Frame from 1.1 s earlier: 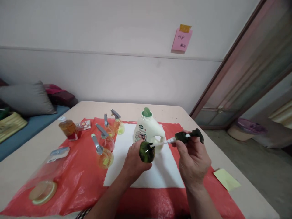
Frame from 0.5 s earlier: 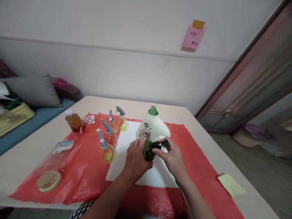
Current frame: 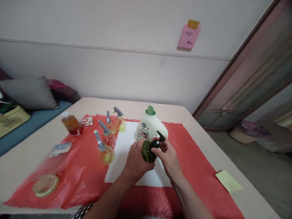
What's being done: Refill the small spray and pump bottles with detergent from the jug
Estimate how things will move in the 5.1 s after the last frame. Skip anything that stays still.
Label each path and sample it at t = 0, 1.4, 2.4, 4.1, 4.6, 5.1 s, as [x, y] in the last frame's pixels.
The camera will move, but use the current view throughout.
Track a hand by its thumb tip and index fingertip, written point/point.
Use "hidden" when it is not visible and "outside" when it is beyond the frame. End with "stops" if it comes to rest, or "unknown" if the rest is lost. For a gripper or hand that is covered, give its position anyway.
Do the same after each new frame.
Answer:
dark green round bottle: [148, 153] [144, 157] [143, 156] [172, 127] stops
black pump head with tube: [157, 141] [158, 141] [162, 142] [176, 120] stops
yellow ribbed spray bottle: [107, 155] [107, 155] [107, 155] [107, 155] [107, 155] [120, 155]
grey trigger spray head with tube: [99, 141] [99, 141] [99, 141] [99, 141] [99, 141] [122, 137]
left hand: [150, 162]/[146, 140] [155, 162]/[148, 143] [155, 163]/[148, 143] [151, 157]/[150, 150] [126, 157]/[131, 153] [132, 183]/[133, 176]
right hand: [153, 148]/[155, 138] [153, 150]/[159, 145] [154, 151]/[161, 146] [186, 129]/[192, 127] unknown

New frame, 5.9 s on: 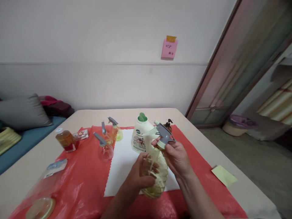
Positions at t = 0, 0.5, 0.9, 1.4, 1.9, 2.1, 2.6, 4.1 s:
pale green detergent jug: [144, 134] [144, 134] [144, 134] [144, 134] [154, 136] [165, 137] [194, 143] [194, 144]
yellow ribbed spray bottle: [154, 174] [154, 177] [132, 151] [128, 148] [132, 151] [134, 152] [138, 154] [140, 156]
grey trigger spray head with tube: [164, 135] [201, 121] [173, 146] [167, 154] stops
left hand: [158, 181]/[155, 160] [151, 176]/[156, 165] [137, 156]/[130, 142] [126, 144]/[124, 140] [136, 157]/[129, 144] [137, 160]/[131, 146] [139, 163]/[138, 147] [140, 165]/[141, 149]
right hand: [166, 144]/[158, 140] [207, 128]/[197, 127] [170, 147]/[173, 147] [151, 143]/[151, 142] [151, 138]/[161, 124] [160, 143]/[178, 119] [177, 149]/[182, 127] [175, 148]/[173, 130]

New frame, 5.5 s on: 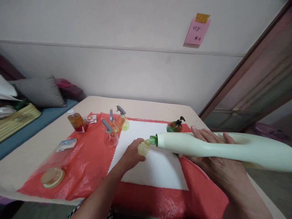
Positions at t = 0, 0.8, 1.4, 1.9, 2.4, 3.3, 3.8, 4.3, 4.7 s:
right hand: [188, 148]/[190, 129] [188, 148]/[188, 130] [189, 148]/[187, 131] stops

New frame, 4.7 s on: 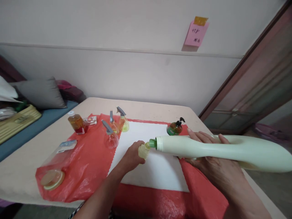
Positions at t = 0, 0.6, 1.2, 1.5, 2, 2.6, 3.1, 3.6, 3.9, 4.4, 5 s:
pale green detergent jug: [217, 150] [215, 150] [189, 134] [164, 132] [155, 129] stops
yellow ribbed spray bottle: [144, 151] [143, 151] [142, 147] [134, 142] [135, 143] [146, 151] [153, 157] [149, 156] [150, 156] [151, 155] [160, 160]
grey trigger spray head with tube: hidden hidden hidden hidden hidden [193, 138] [218, 131] [164, 142] [163, 141] [167, 142] [189, 138]
left hand: [143, 162]/[146, 146] [142, 162]/[145, 146] [146, 154]/[144, 137] [139, 144]/[132, 131] [141, 145]/[135, 133] [150, 159]/[146, 141] [153, 164]/[154, 147] [152, 163]/[152, 144] [151, 164]/[153, 145] [154, 157]/[149, 141] [151, 149]/[158, 157]
right hand: [189, 149]/[185, 132] [186, 150]/[186, 131] [182, 139]/[204, 122] [164, 135]/[167, 126] [166, 142]/[164, 143] [189, 142]/[190, 143] [204, 136]/[201, 135] [158, 150]/[156, 141] [158, 150]/[156, 144] [155, 145]/[153, 141] [175, 141]/[170, 143]

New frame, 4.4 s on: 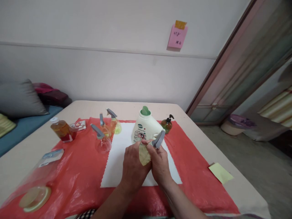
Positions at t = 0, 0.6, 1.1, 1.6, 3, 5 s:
yellow ribbed spray bottle: [145, 154] [154, 158] [162, 153] [163, 153] [177, 124] [182, 125]
grey trigger spray head with tube: [158, 140] [178, 133] [188, 132] [190, 131] [183, 114] [188, 113]
pink translucent spray bottle: [104, 144] [104, 144] [104, 144] [104, 144] [104, 144] [120, 144]
grey trigger spray head with tube: [98, 131] [98, 131] [98, 131] [98, 131] [98, 131] [104, 125]
left hand: [148, 155]/[142, 141] [144, 148]/[152, 156] [152, 157]/[149, 148] [153, 157]/[153, 149] [151, 165]/[149, 156] [111, 132]/[109, 129]
right hand: [148, 144]/[146, 140] [166, 138]/[161, 141] [178, 134]/[173, 137] [178, 133]/[173, 136] [182, 119]/[184, 118] [163, 136]/[161, 134]

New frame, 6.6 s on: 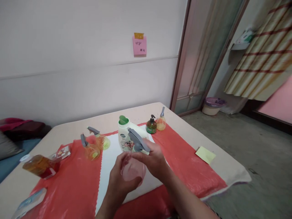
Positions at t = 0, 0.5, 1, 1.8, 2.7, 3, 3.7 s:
pale green detergent jug: [127, 133] [127, 133] [127, 133] [127, 133] [129, 138] [134, 135] [157, 138]
pink translucent spray bottle: [133, 170] [132, 173] [132, 175] [134, 182] [109, 156] [113, 157] [123, 158]
grey trigger spray head with tube: [138, 142] [137, 156] [140, 135] [184, 117] [147, 153] stops
right hand: [131, 153]/[134, 150] [150, 175]/[137, 175] [140, 143]/[135, 143] [178, 122]/[172, 122] [131, 135]/[132, 130] [133, 135]/[142, 119] [149, 148]/[149, 125]

